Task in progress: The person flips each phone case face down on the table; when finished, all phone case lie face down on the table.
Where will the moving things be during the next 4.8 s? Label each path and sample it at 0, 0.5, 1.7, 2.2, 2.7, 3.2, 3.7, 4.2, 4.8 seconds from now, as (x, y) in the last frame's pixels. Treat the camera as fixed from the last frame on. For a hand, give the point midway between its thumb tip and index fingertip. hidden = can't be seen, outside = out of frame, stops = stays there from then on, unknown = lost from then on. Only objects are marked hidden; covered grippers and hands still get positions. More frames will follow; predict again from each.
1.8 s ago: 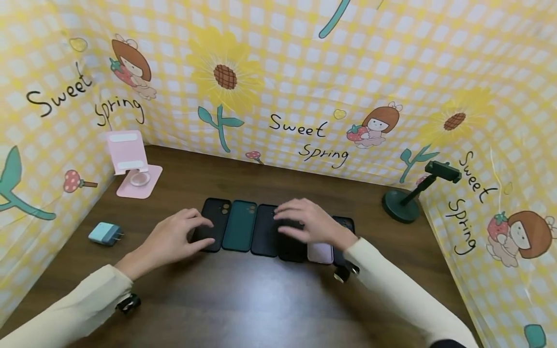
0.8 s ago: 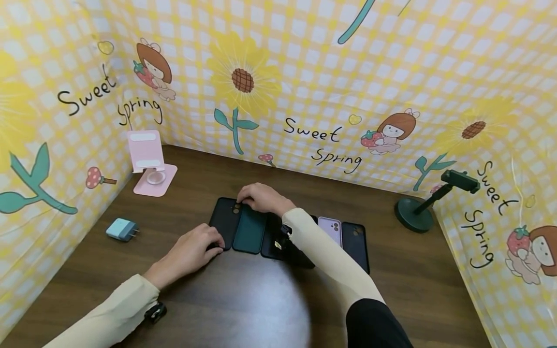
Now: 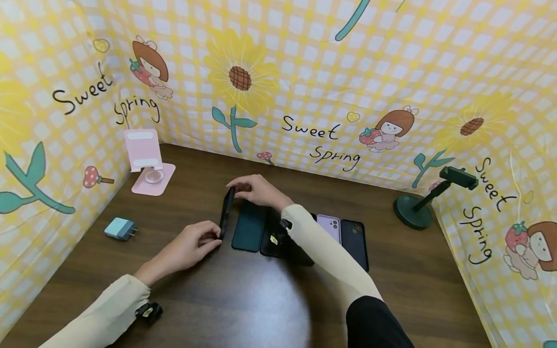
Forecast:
left hand: (213, 240) (209, 229) (201, 235) (231, 248) (228, 246) (229, 245) (231, 246) (231, 241) (237, 238)
right hand: (223, 191) (216, 190) (229, 197) (253, 203) (253, 201) (250, 196) (254, 195) (250, 200) (245, 203)

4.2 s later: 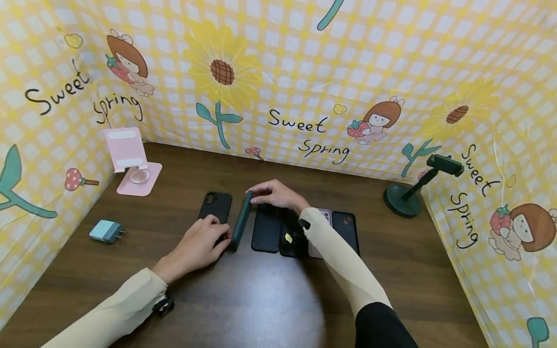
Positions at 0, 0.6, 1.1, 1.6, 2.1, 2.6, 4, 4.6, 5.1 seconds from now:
left hand: (222, 239) (227, 236) (223, 232) (220, 236) (221, 233) (239, 243) (250, 247) (259, 234) (254, 232)
right hand: (240, 196) (235, 199) (238, 201) (239, 201) (240, 199) (270, 202) (271, 197) (268, 196) (262, 201)

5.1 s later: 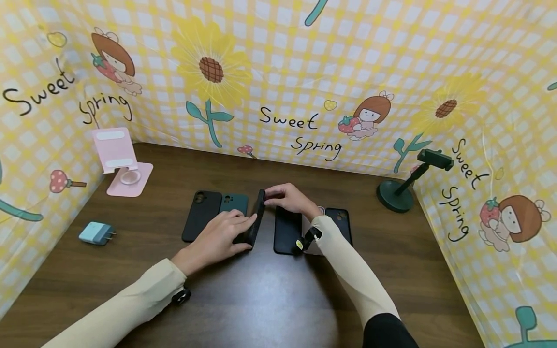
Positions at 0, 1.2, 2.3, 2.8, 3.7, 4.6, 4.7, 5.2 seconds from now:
black phone case: (287, 229) (287, 229) (287, 229) (289, 224) (288, 222) (285, 221) (285, 221) (281, 219)
left hand: (247, 230) (246, 235) (270, 252) (271, 246) (270, 248) (279, 238) (280, 238) (275, 237)
right hand: (255, 199) (256, 199) (286, 203) (288, 195) (286, 201) (283, 201) (283, 201) (274, 203)

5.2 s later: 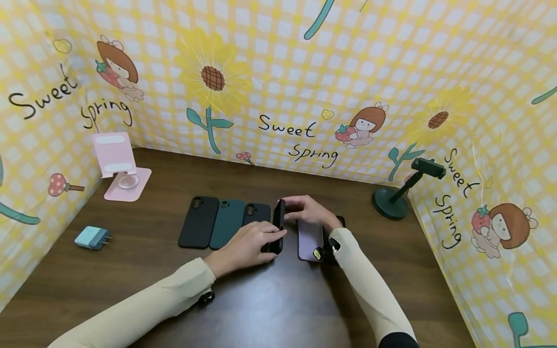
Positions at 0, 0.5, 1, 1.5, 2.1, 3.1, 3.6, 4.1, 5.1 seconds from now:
lavender phone case: (310, 236) (310, 236) (310, 236) (310, 236) (310, 236) (310, 236) (312, 226) (312, 226) (302, 224)
left hand: (273, 242) (274, 240) (272, 239) (273, 239) (268, 245) (292, 252) (295, 251) (304, 238) (296, 237)
right hand: (272, 209) (272, 207) (274, 209) (280, 209) (280, 208) (305, 206) (308, 201) (304, 200) (296, 210)

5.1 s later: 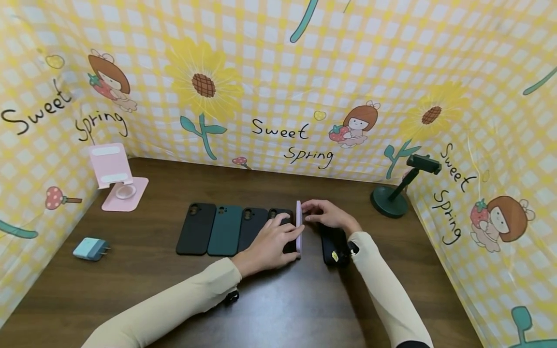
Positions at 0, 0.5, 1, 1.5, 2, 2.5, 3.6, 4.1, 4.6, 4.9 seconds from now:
lavender phone case: (298, 226) (301, 227) (305, 230) (309, 231) (308, 234) (307, 233) (307, 227) stops
left hand: (293, 239) (292, 237) (293, 243) (297, 241) (295, 245) (306, 249) (321, 257) stops
right hand: (294, 212) (295, 212) (297, 216) (302, 218) (300, 219) (334, 220) (333, 210) (332, 211) (331, 218) (332, 217)

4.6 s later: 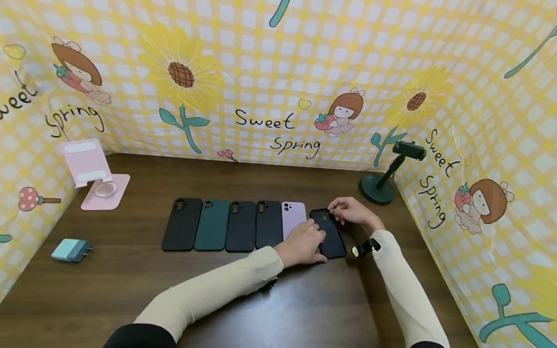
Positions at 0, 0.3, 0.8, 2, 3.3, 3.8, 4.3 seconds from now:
black phone case: (328, 233) (328, 230) (326, 226) (322, 224) (318, 222) (322, 226) (322, 227)
left hand: (314, 250) (313, 249) (310, 249) (323, 240) (313, 233) (313, 237) (307, 239)
right hand: (319, 209) (320, 208) (321, 201) (314, 199) (309, 203) stops

